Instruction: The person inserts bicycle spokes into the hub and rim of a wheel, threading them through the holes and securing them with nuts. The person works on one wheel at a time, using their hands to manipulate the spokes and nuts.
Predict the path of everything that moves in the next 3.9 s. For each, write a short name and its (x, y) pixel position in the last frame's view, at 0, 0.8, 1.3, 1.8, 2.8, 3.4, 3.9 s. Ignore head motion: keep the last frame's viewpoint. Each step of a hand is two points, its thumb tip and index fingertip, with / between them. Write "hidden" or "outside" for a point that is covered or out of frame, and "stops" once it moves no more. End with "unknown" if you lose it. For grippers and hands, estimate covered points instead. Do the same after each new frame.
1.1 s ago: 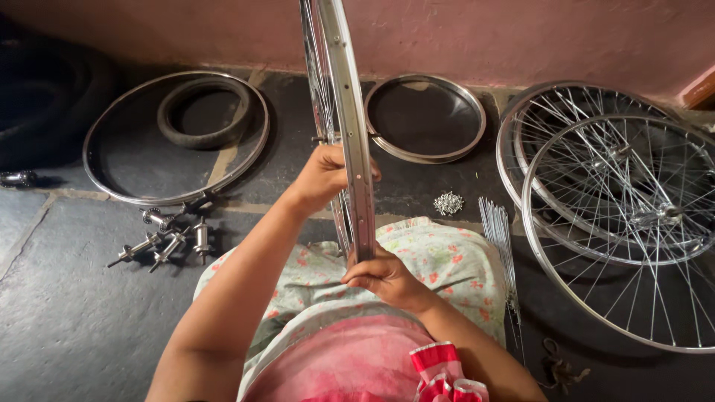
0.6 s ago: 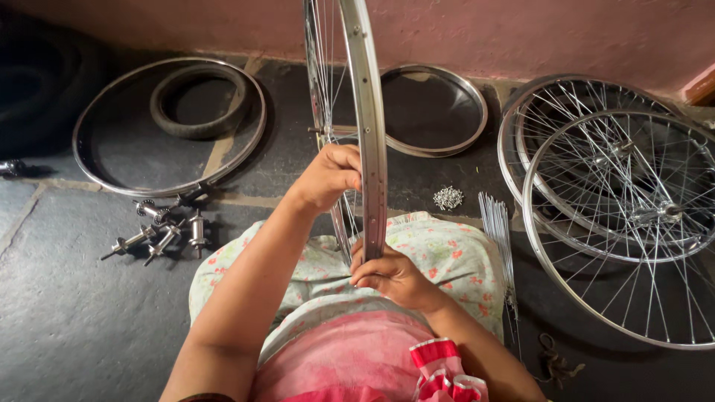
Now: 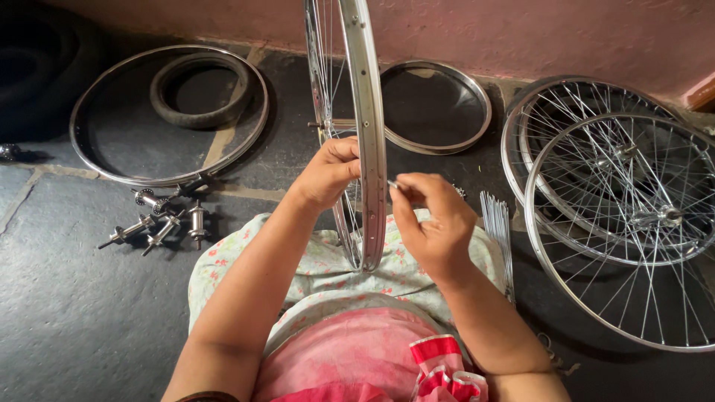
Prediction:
small silver spoke nut: (392, 184) (387, 176) (383, 171) hidden hidden hidden hidden
right hand: (397, 189)/(401, 178) (375, 177)/(372, 166) (388, 175)/(391, 167) (375, 176)/(373, 166) (377, 173)/(374, 161) (372, 199)/(368, 176) (376, 205)/(369, 178)

